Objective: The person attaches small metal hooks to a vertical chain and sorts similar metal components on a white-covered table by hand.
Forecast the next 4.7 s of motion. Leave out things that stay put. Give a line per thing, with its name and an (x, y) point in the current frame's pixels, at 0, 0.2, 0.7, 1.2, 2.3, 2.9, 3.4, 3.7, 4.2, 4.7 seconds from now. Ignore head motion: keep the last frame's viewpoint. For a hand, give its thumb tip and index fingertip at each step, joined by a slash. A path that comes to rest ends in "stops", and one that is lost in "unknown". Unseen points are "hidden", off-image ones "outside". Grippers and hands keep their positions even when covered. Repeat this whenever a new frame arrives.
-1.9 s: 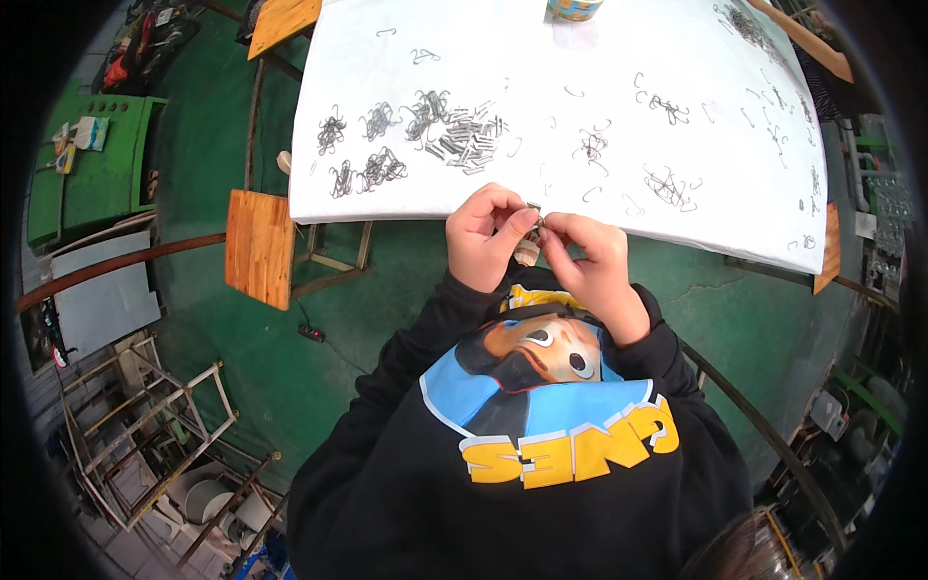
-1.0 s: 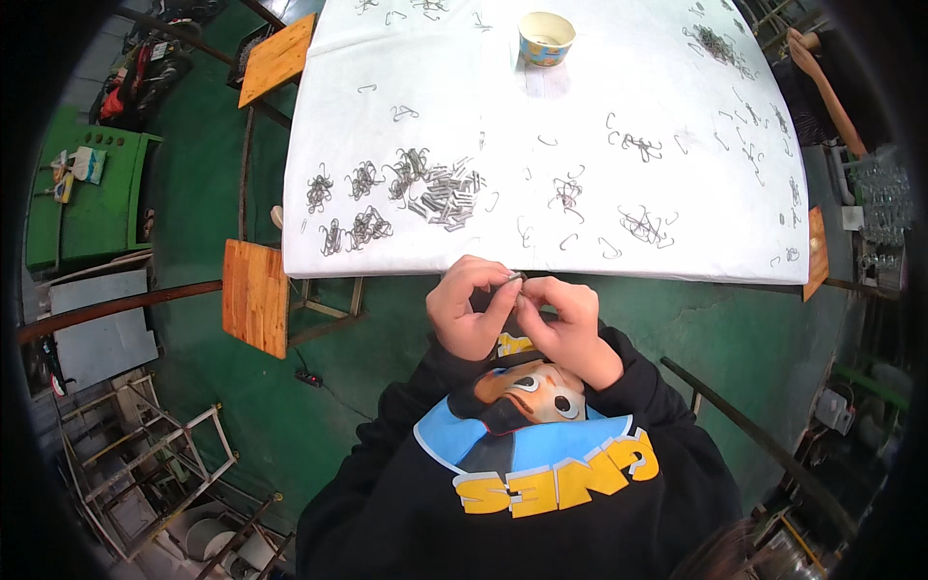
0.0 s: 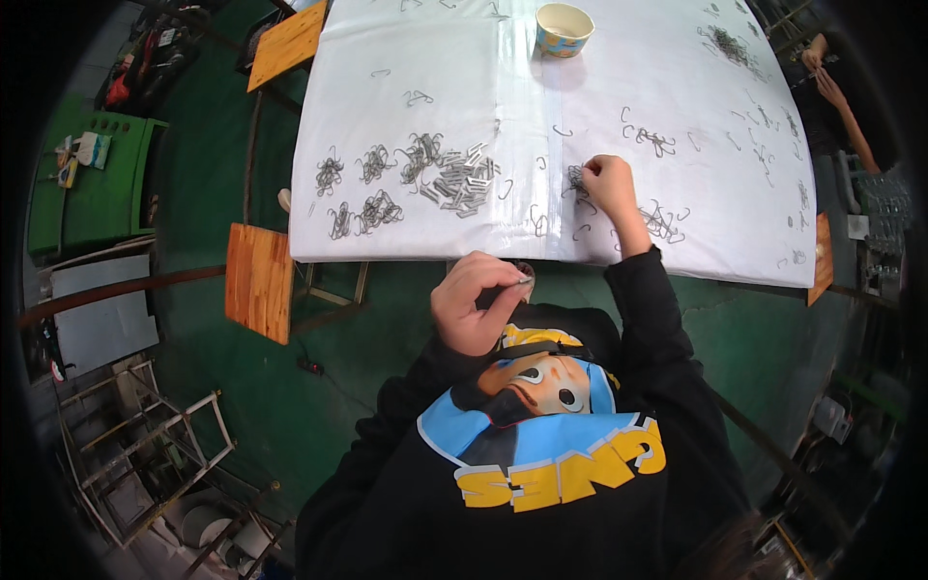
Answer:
small curved wire hook: (583, 174) (590, 176) (554, 256) (608, 238) (714, 231) stops
right hand: (586, 172)/(589, 172) (594, 172)/(594, 179) (555, 261)/(558, 260) (614, 233)/(615, 235) (716, 239)/(714, 239) (622, 220)/(626, 207) (670, 232)/(671, 222) (686, 228)/(689, 239) (661, 216)/(666, 215) (697, 212)/(699, 216)

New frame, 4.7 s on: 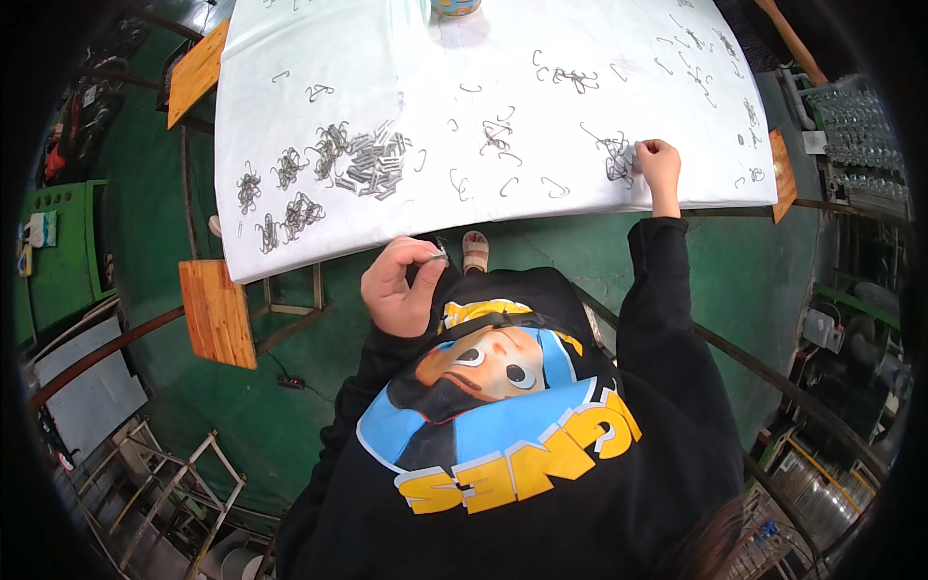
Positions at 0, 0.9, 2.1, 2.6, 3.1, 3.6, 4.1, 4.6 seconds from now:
long chain of metal hooks and buckles: (441, 254) (441, 256) (448, 255) (453, 256) (472, 262) (473, 256) (460, 245) (460, 245)
small curved wire hook: hidden (586, 89) (560, 84) (470, 247) (484, 265) hidden hidden hidden
rectangular metal buckle: hidden hidden hidden hidden hidden (364, 181) (453, 229) (451, 247)
left hand: (440, 261)/(429, 259) (434, 265)/(420, 264) (444, 267)/(436, 265) (449, 263)/(440, 259) (451, 249)/(436, 234) (376, 175)/(372, 175) (449, 240)/(446, 232) (452, 248)/(446, 242)
right hand: (636, 145)/(640, 148) (594, 97)/(593, 87) (565, 78)/(564, 87) (474, 245)/(468, 249) (493, 261)/(487, 257) (497, 262)/(490, 256) (471, 257)/(467, 246) (469, 258)/(467, 247)

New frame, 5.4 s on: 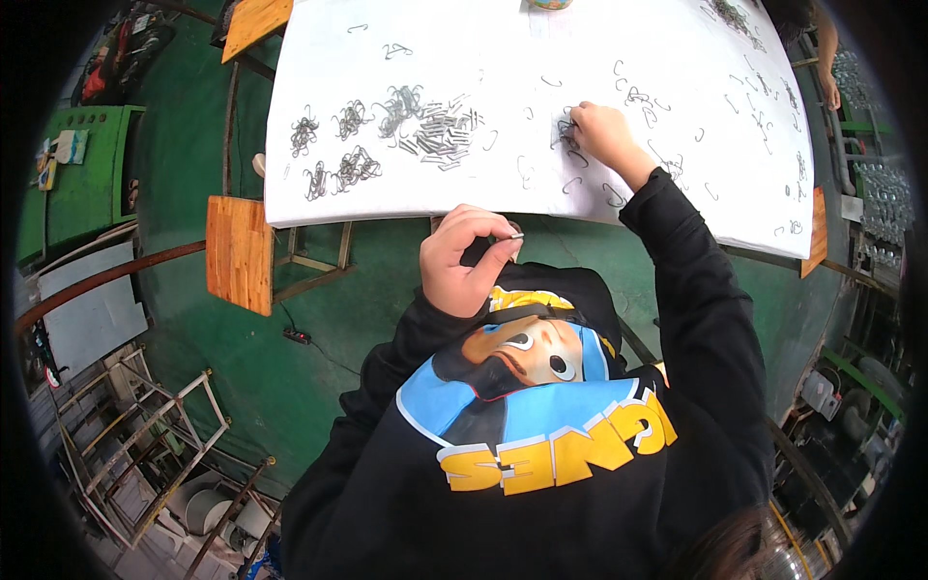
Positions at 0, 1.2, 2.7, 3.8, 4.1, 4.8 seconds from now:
long chain of metal hooks and buckles: (515, 236) (538, 232) outside outside outside outside
left hand: (512, 242)/(506, 236) (559, 251)/(568, 247) (450, 467)/(454, 472) (461, 381)/(468, 373) (474, 331)/(475, 323) (473, 322)/(475, 313)
right hand: (581, 127)/(578, 122) (581, 271)/(578, 283) outside outside outside outside

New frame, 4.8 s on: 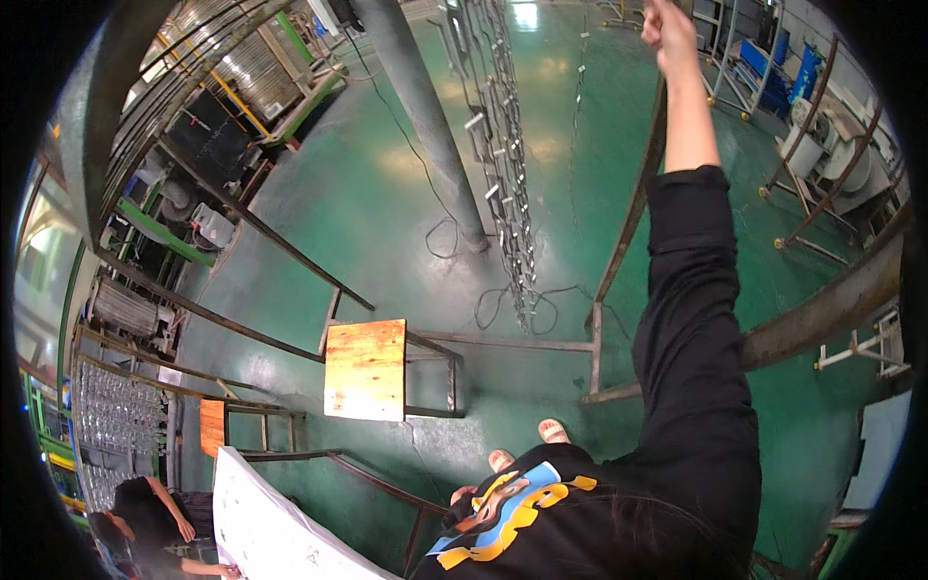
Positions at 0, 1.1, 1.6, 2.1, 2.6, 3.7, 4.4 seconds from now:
long chain of metal hooks and buckles: (577, 101) (569, 154) (584, 160) (596, 173) (584, 166) (579, 176) (580, 142)
left hand: (478, 485)/(478, 486) (474, 497)/(475, 491) (476, 510)/(475, 506) (476, 517)/(475, 515) (481, 514)/(458, 502) (484, 513)/(479, 504) (491, 504)/(488, 500)
right hand: (650, 3)/(643, 6) (549, 252)/(545, 247) (572, 236)/(569, 234) (583, 229)/(578, 227) (579, 247)/(581, 241) (579, 247)/(580, 252) (573, 286)/(576, 288)

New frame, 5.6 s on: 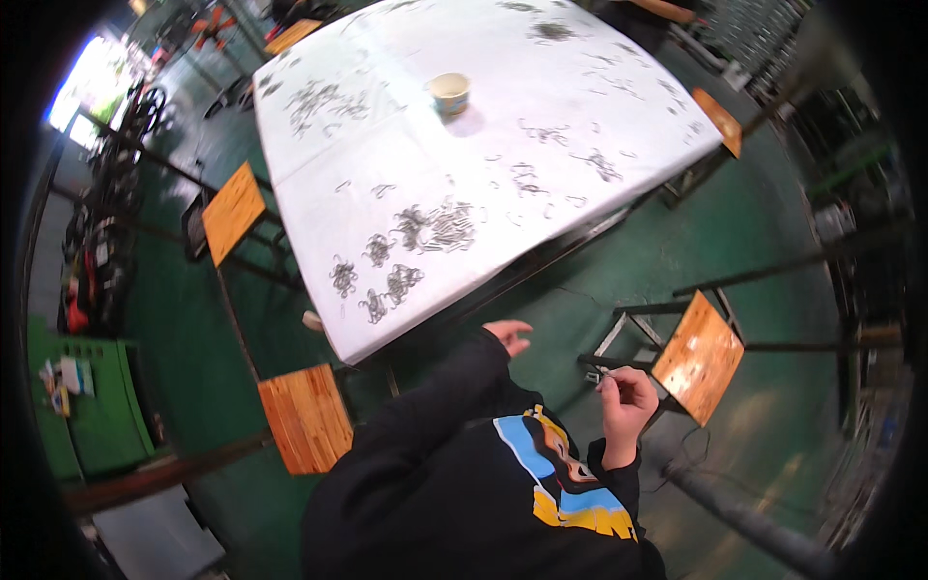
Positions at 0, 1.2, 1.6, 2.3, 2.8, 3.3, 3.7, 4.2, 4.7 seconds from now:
short chain of metal hooks and buckles: (596, 378) (554, 262) (551, 242) (553, 244) (541, 247) (521, 247) (522, 258) (516, 266) (519, 272)
rectangular metal buckle: hidden hidden hidden hidden (453, 227) (514, 241) (515, 255) (514, 265) (517, 270)
left hand: (525, 346)/(526, 331) (436, 214)/(425, 205) (434, 223)/(422, 222) (426, 215)/(417, 220) (457, 227)/(453, 226) (507, 243)/(506, 242) (510, 258)/(510, 257) (512, 268)/(511, 264) (514, 274)/(514, 269)
right hand: (607, 378)/(612, 376) (557, 262)/(561, 258) (555, 245)/(558, 243) (556, 245)/(559, 244) (544, 250)/(547, 248) (531, 253)/(532, 248) (534, 263)/(536, 258) (538, 232)/(534, 217) (512, 174)/(513, 170)

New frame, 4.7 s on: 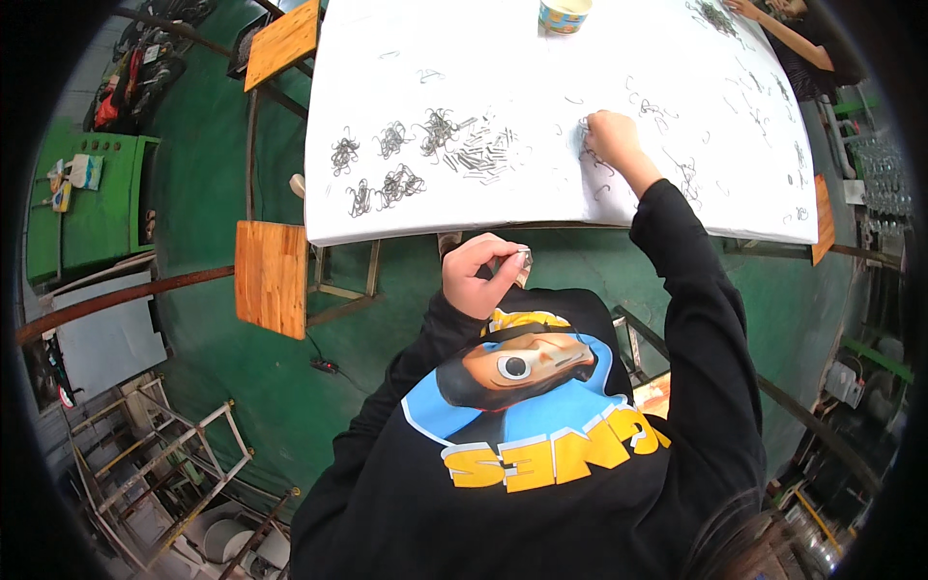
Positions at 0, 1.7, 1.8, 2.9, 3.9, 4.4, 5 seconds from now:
short chain of metal hooks and buckles: (523, 258) (549, 246) (546, 244) (528, 266) (537, 249) (550, 251) (536, 248)
rectangular metal buckle: hidden (541, 215) (545, 223) (528, 266) (531, 250) hidden hidden
rectangular metal buckle: hidden hidden hidden hidden hidden (490, 178) (533, 238)
left hand: (517, 258)/(519, 252) (534, 206)/(533, 203) (540, 216)/(540, 213) (524, 271)/(518, 265) (529, 259)/(525, 251) (498, 182)/(492, 174) (530, 234)/(537, 242)
right hand: (593, 133)/(596, 131) (562, 252)/(564, 248) (562, 252)/(563, 247) (609, 154)/(612, 156) (546, 242)/(552, 248) (559, 256)/(564, 258) (544, 254)/(547, 253)

